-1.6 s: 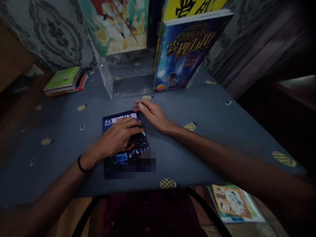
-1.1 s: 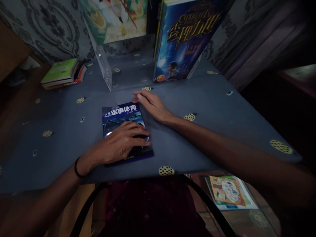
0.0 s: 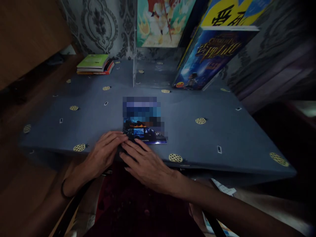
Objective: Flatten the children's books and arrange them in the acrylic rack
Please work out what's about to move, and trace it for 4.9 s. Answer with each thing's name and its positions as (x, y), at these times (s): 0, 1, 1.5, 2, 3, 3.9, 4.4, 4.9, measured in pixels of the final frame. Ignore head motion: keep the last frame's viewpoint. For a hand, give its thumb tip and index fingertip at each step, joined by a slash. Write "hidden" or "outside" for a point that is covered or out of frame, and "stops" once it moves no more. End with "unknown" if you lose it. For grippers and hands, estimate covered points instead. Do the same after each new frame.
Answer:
dark blue military sports book: (143, 120) (143, 120) (144, 119) (144, 122) (145, 119) (128, 52) (139, 113) (138, 114)
left hand: (118, 144)/(131, 138) (152, 155)/(161, 145) (131, 117)/(134, 111) (123, 103)/(131, 95) (150, 135)/(153, 121) (120, 66)/(123, 49) (138, 129)/(145, 120) (120, 103)/(124, 102)
right hand: (125, 165)/(119, 154) (172, 159)/(159, 153) (165, 140)/(155, 140) (125, 121)/(122, 114) (154, 109)/(149, 102) (169, 93)/(159, 89) (156, 111)/(147, 111) (137, 130)/(127, 129)

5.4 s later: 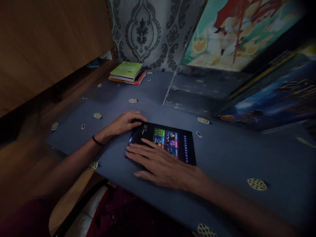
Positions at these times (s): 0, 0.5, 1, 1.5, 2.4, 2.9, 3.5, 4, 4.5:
dark blue military sports book: (162, 145) (160, 147) (162, 146) (165, 148) (167, 147) (165, 148) (166, 124) (167, 103) (169, 108)
left hand: (143, 123)/(149, 123) (141, 114)/(147, 109) (144, 124)/(148, 114) (158, 137)/(164, 129) (164, 188)/(186, 173) (154, 168)/(164, 154) (151, 121)/(139, 131) (140, 89)/(138, 105) (148, 105)/(149, 110)
right hand: (133, 176)/(124, 156) (138, 139)/(134, 127) (164, 144)/(158, 131) (204, 142)/(189, 127) (199, 146)/(185, 130) (196, 147)/(183, 133) (192, 133)/(187, 127) (181, 120)/(178, 126) (186, 128)/(188, 136)

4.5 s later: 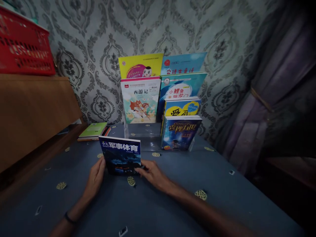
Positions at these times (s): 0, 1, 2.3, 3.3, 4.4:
dark blue military sports book: (122, 157) (123, 145) (130, 134) (140, 116) (140, 118)
left hand: (106, 159)/(111, 161) (111, 142)/(110, 145) (115, 132)/(115, 135) (125, 118)/(127, 118) (125, 121)/(128, 119)
right hand: (134, 169)/(139, 174) (135, 146)/(136, 149) (142, 135)/(139, 134) (152, 119)/(150, 118) (150, 124)/(150, 118)

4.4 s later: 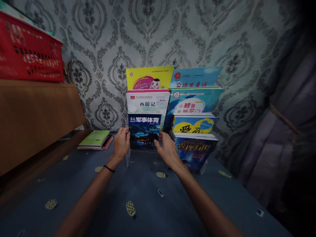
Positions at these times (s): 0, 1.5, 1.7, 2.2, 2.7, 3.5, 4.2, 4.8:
light green book with a boy on the cover: (95, 138) (95, 138) (95, 138) (95, 138) (95, 138) (94, 139) (94, 139) (96, 150)
left hand: (128, 133)/(131, 132) (127, 130)/(126, 130) (127, 131)/(126, 130) (127, 133)/(126, 132) (105, 144)/(103, 139) (98, 143)/(97, 145) (100, 146)/(98, 144) (92, 153)/(87, 152)
right hand: (155, 139)/(155, 132) (156, 137)/(155, 133) (156, 137)/(155, 134) (156, 138)/(155, 135) (156, 142)/(162, 150) (150, 148)/(152, 153) (149, 151)/(148, 150) (144, 157)/(143, 154)

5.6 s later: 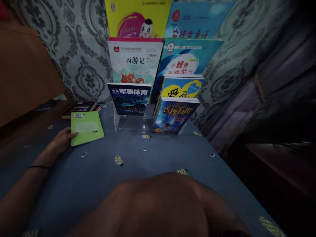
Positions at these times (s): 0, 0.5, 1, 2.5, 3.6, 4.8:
light green book with a boy on the cover: (79, 122) (76, 126) (98, 154) (99, 174) (105, 173) (108, 168)

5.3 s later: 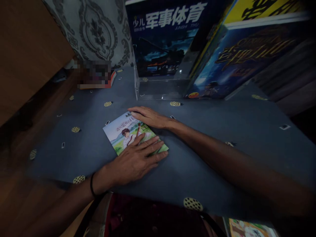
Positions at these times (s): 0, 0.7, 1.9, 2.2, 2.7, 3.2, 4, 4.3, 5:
left hand: (156, 163)/(167, 154) (111, 142)/(106, 126) (112, 131)/(110, 128) (116, 130)/(114, 126) (120, 133)/(120, 123) (121, 132)/(119, 124) stops
right hand: (130, 114)/(125, 111) (133, 135)/(130, 121) (133, 133)/(132, 119) (133, 133)/(133, 120) (126, 130)/(114, 120) (119, 123)/(109, 115) (135, 112)/(127, 107) (141, 109)/(133, 105) (159, 133)/(145, 126)

